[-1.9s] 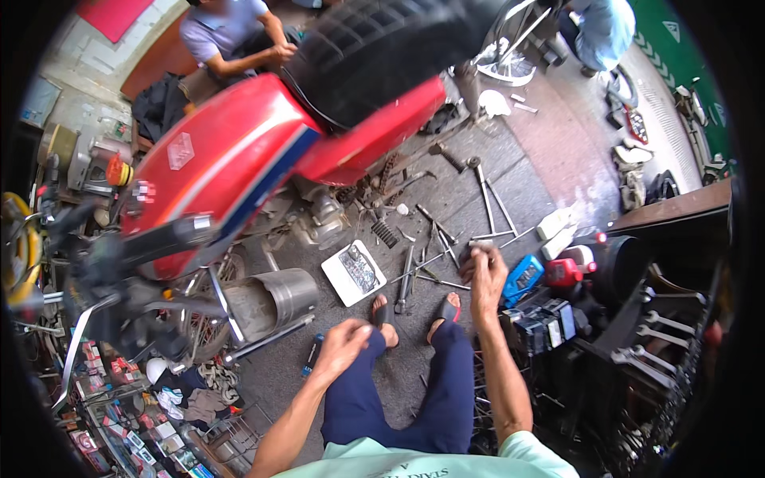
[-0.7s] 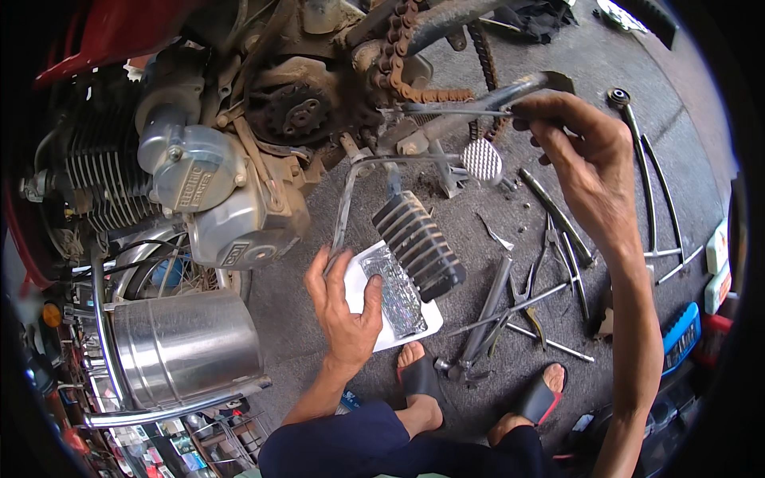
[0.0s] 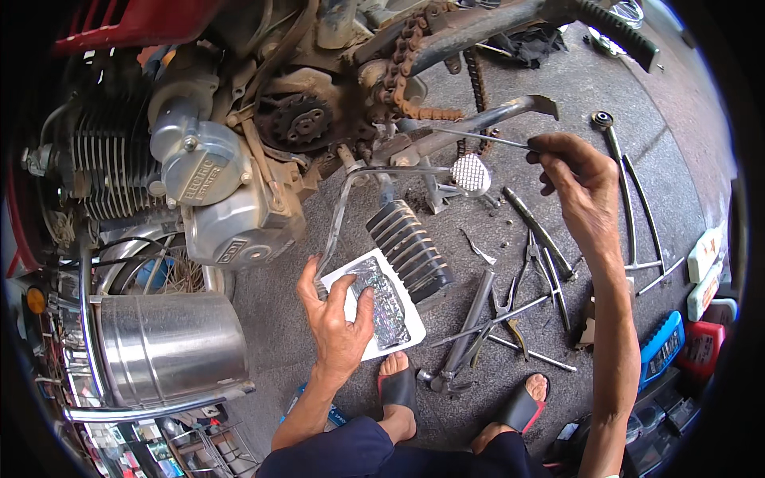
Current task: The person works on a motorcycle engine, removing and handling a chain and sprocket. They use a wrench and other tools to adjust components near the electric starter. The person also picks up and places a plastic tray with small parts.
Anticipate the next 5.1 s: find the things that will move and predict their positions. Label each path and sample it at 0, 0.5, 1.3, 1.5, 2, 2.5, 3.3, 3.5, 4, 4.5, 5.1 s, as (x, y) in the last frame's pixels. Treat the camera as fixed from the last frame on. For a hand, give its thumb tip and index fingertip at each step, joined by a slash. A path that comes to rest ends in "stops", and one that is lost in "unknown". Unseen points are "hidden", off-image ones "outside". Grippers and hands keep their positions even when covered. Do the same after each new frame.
thin metal rod tool: (471, 135) (430, 132) (409, 134) (411, 138) (425, 138) (436, 135) (569, 266) (554, 267) (544, 297) hidden hidden
small steel bolt: hidden hidden hidden hidden hidden hidden hidden hidden hidden (417, 355) (305, 263)
left hand: (367, 292)/(355, 279) (365, 294)/(354, 279) (364, 294)/(353, 282) (364, 294)/(354, 281) (364, 294)/(354, 282) (363, 294)/(353, 281) (376, 297)/(371, 287) (408, 263)/(409, 255) (415, 261)/(414, 259) (410, 354)/(415, 343) (292, 264)/(311, 255)
right hand: (546, 157)/(531, 144) (466, 137)/(446, 127) (445, 141)/(434, 131) (432, 152)/(431, 141) (434, 151)/(426, 132) (441, 137)/(427, 127) (586, 236)/(578, 254) (560, 266)/(559, 289) (535, 304)/(543, 314) (482, 329)/(490, 315) (306, 270)/(317, 248)

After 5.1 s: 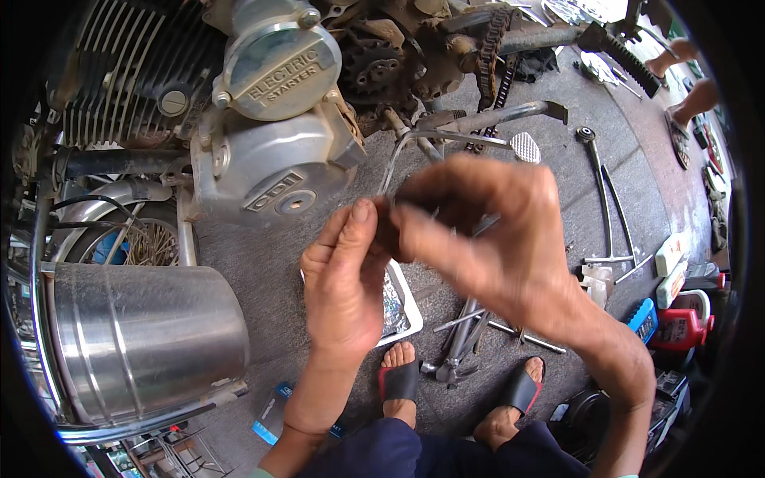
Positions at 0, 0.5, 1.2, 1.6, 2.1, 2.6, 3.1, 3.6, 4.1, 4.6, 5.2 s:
left hand: (361, 213)/(383, 204) (417, 231)/(414, 218) (430, 241)/(426, 230) (433, 243)/(431, 232) (437, 243)/(433, 232) (439, 246)/(434, 234) (437, 248)/(434, 235) stops
right hand: (405, 211)/(410, 189) (413, 71)/(417, 67) (408, 79)/(415, 68) (407, 76)/(411, 68) (411, 70)/(416, 73) (409, 66)/(410, 64) (405, 69)/(410, 70) (405, 69)/(410, 69) (406, 64)/(410, 69) (406, 71)/(409, 76) (375, 91)/(382, 83)

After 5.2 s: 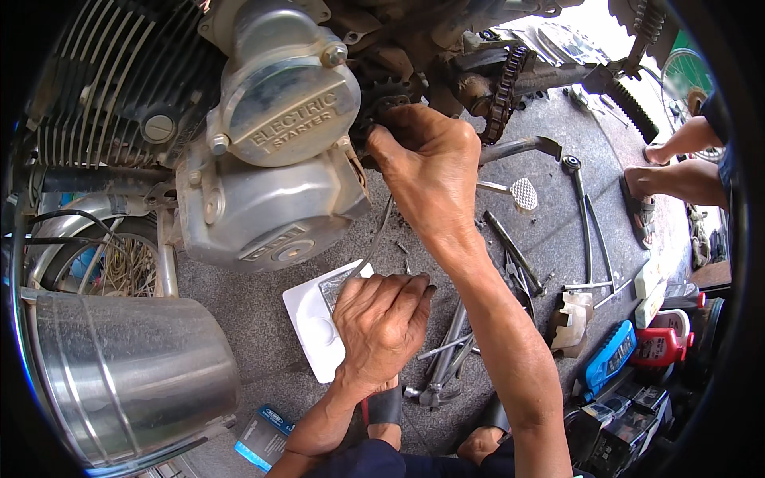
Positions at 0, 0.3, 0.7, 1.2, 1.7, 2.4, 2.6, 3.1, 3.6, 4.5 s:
left hand: (425, 290)/(422, 281) (425, 292)/(422, 283) (425, 292)/(421, 286) (421, 294)/(417, 292) (414, 301)/(410, 297) (409, 302)/(408, 304) (408, 303)/(407, 304) (411, 297)/(411, 290) (416, 300)/(416, 289) (429, 176)/(363, 131)
right hand: (374, 129)/(380, 119) (374, 129)/(379, 116) (372, 127)/(376, 115) (376, 129)/(383, 122) (370, 131)/(376, 127) (367, 126)/(374, 128) (365, 128)/(375, 127) (374, 131)/(375, 130) (391, 127)/(383, 122) (418, 119)/(420, 96)

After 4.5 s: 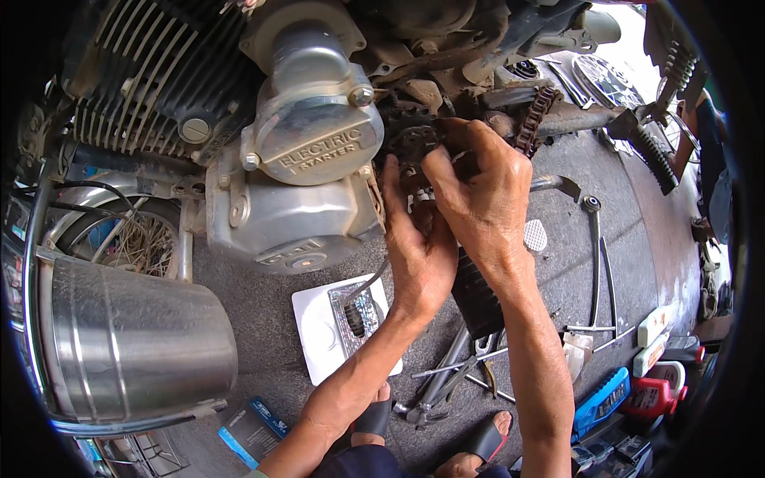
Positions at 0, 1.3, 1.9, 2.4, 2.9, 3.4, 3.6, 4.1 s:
small steel bolt: hidden hidden hidden hidden hidden (411, 267) (382, 282) (433, 156)
left hand: (445, 205)/(388, 155) (452, 219)/(382, 159) (456, 219)/(379, 156) (470, 221)/(385, 149) (453, 241)/(386, 175) (374, 282)/(382, 264) (361, 285)/(364, 267) (377, 271)/(378, 250)
right hand: (440, 150)/(445, 127) (435, 160)/(442, 129) (437, 155)/(444, 129) (439, 160)/(444, 139) (437, 187)/(455, 186) (413, 284)/(419, 272) (410, 297)/(411, 275) (435, 169)/(436, 170)

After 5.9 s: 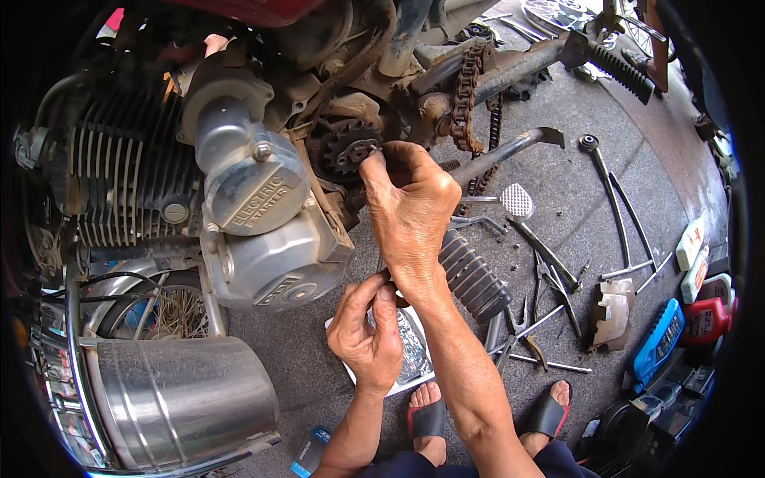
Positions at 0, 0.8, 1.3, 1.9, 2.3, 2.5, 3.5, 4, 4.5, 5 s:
left hand: (384, 287)/(383, 273) (377, 293)/(374, 277) (372, 294)/(373, 276) (367, 290)/(363, 269) (367, 289)/(364, 268) (365, 289)/(362, 268) (365, 293)/(362, 271) (364, 288)/(358, 267) (385, 291)/(382, 273) (388, 292)/(385, 274)
right hand: (376, 155)/(386, 151) (376, 155)/(381, 152) (373, 142)/(377, 167) (368, 141)/(376, 159) (367, 139)/(368, 170) (380, 143)/(381, 166) (522, 222)/(527, 258) (475, 334)/(476, 313) (449, 313)/(447, 308) (472, 185)/(480, 161)

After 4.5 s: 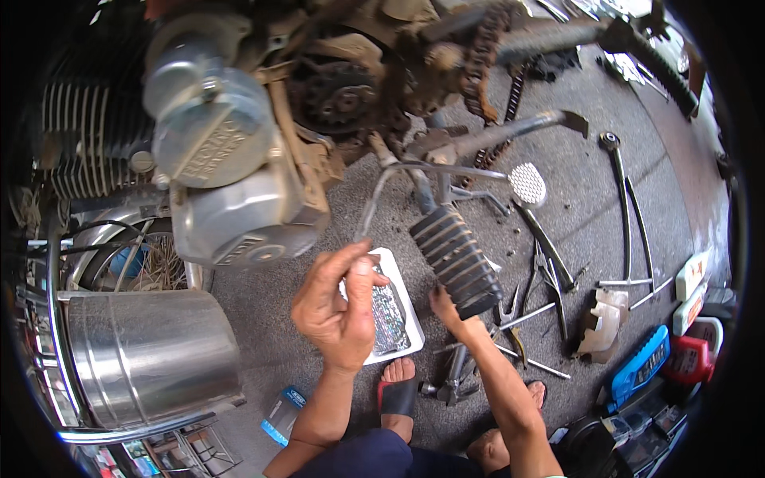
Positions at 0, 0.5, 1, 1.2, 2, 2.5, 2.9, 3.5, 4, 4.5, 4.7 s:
small steel bolt: hidden hidden (349, 117) (346, 109) (338, 106) (345, 104) (345, 100) hidden hidden hidden hidden
left hand: (368, 262)/(367, 241) (371, 264)/(369, 243) (342, 267)/(341, 248) (349, 268)/(345, 247) (347, 270)/(347, 252) (344, 269)/(344, 250) (348, 269)/(349, 250) (345, 271)/(347, 250) (339, 268)/(339, 245) stops
right hand: (439, 287)/(437, 282) (491, 154)/(504, 127) (346, 130)/(355, 114) (345, 124)/(355, 109) (342, 116)/(351, 102) (343, 109)/(358, 108) (343, 99)/(358, 117) (333, 101)/(356, 129) stops

